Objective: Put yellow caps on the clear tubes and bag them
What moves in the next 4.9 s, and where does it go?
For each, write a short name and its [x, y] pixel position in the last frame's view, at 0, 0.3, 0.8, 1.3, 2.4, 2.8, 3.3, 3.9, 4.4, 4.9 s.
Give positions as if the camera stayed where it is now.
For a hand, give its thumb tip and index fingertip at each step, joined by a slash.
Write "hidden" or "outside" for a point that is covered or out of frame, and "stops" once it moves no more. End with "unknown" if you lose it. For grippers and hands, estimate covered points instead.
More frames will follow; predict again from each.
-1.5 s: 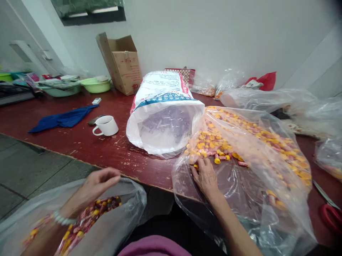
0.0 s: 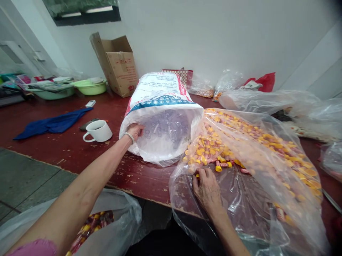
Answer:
clear plastic tube: hidden hidden hidden [162, 160] [178, 187] [178, 196] [175, 185] [176, 188] [173, 190] [180, 200]
yellow cap with pink insert: [197, 175] [197, 175] [200, 175] [195, 178] [178, 176] [175, 178] [172, 172] [176, 182] [173, 182] [182, 194]
left hand: [145, 125]/[145, 126] [149, 128]/[147, 128] [152, 147]/[152, 143] [169, 173]/[170, 167] [195, 200]/[194, 178] [194, 185]/[198, 182] [192, 187]/[191, 169] [192, 198]/[190, 180] [187, 202]/[191, 177] [188, 220]/[199, 206]
right hand: [196, 176]/[195, 172] [195, 175]/[195, 173] [199, 174]/[198, 170] [199, 183]/[196, 173] [189, 185]/[190, 175] [200, 187]/[201, 177] [194, 198]/[190, 185] [219, 165]/[225, 162] [221, 168]/[219, 168] [208, 211]/[193, 187]

